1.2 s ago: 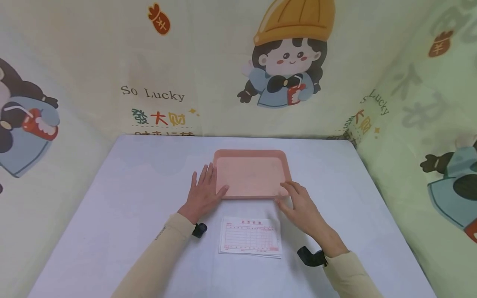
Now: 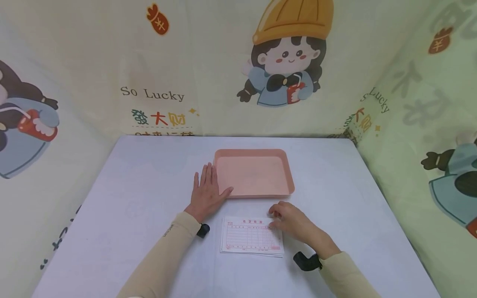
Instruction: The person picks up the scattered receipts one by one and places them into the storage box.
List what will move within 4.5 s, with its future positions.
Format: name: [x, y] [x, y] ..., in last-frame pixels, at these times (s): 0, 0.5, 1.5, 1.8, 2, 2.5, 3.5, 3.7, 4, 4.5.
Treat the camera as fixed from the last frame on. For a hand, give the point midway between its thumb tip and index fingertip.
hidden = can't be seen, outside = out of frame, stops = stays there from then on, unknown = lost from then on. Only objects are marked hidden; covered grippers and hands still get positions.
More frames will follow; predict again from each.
white receipt with red print: [253, 235] [253, 235] [252, 235] [252, 235] [252, 234] [253, 232] [254, 223] stops
right hand: [270, 224] [262, 238] [262, 239] [263, 238] [263, 236] [263, 234] [265, 229] [267, 225] [269, 219] [271, 210]

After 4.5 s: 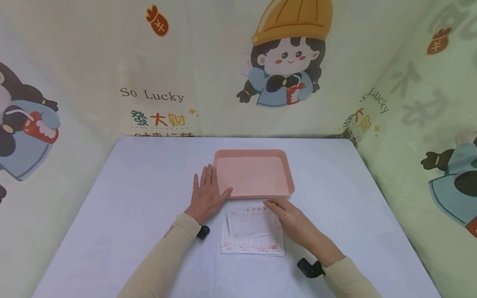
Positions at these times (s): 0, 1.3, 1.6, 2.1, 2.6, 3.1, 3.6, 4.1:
white receipt with red print: [256, 222] [259, 180] [259, 178] [259, 178] [255, 182] stops
right hand: [271, 210] [278, 171] [276, 167] [271, 166] [271, 167] [275, 176] [275, 193] [273, 209]

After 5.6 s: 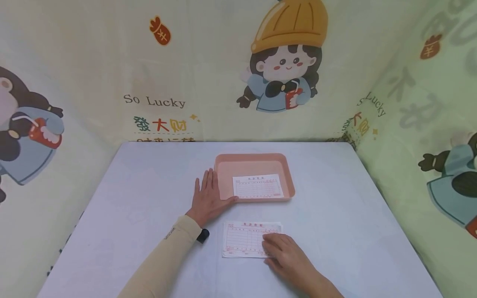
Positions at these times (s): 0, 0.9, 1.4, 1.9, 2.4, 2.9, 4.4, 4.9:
white receipt with red print: [253, 240] [254, 243] [254, 236] [256, 221] [261, 198] [258, 188] [256, 183] [255, 181]
right hand: [264, 257] [266, 256] [272, 236] [273, 223] [278, 203] [273, 190] [265, 191] [263, 188]

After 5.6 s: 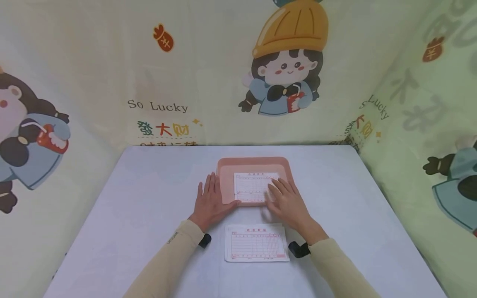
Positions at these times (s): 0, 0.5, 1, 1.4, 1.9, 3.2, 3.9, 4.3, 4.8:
right hand: [269, 194] [274, 202] [273, 215] [274, 223] [274, 233] [269, 259] [268, 263] [266, 261] [272, 261]

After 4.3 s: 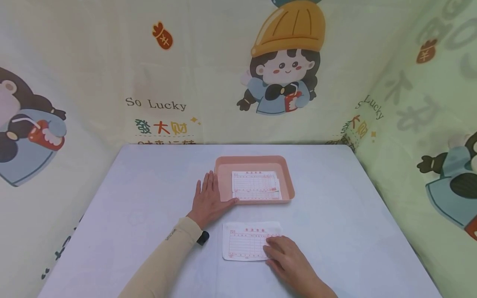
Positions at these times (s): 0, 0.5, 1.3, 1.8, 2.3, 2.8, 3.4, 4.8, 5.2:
white receipt with red print: [254, 243] [255, 244] [255, 240] [256, 234] [257, 223] [262, 206] [263, 189] [257, 186] [257, 188]
right hand: [264, 258] [269, 258] [269, 250] [271, 241] [274, 230] [280, 214] [279, 196] [265, 193] [267, 190]

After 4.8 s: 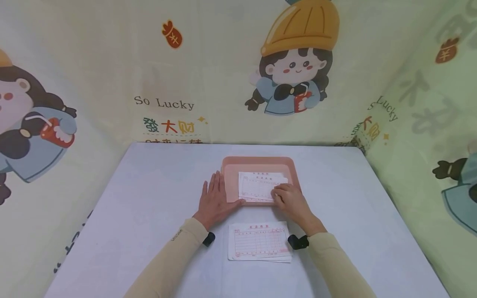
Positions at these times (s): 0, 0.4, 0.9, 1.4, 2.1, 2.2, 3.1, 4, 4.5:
right hand: [273, 194] [274, 192] [279, 196] [283, 207] [280, 228] [280, 232] [270, 250] stops

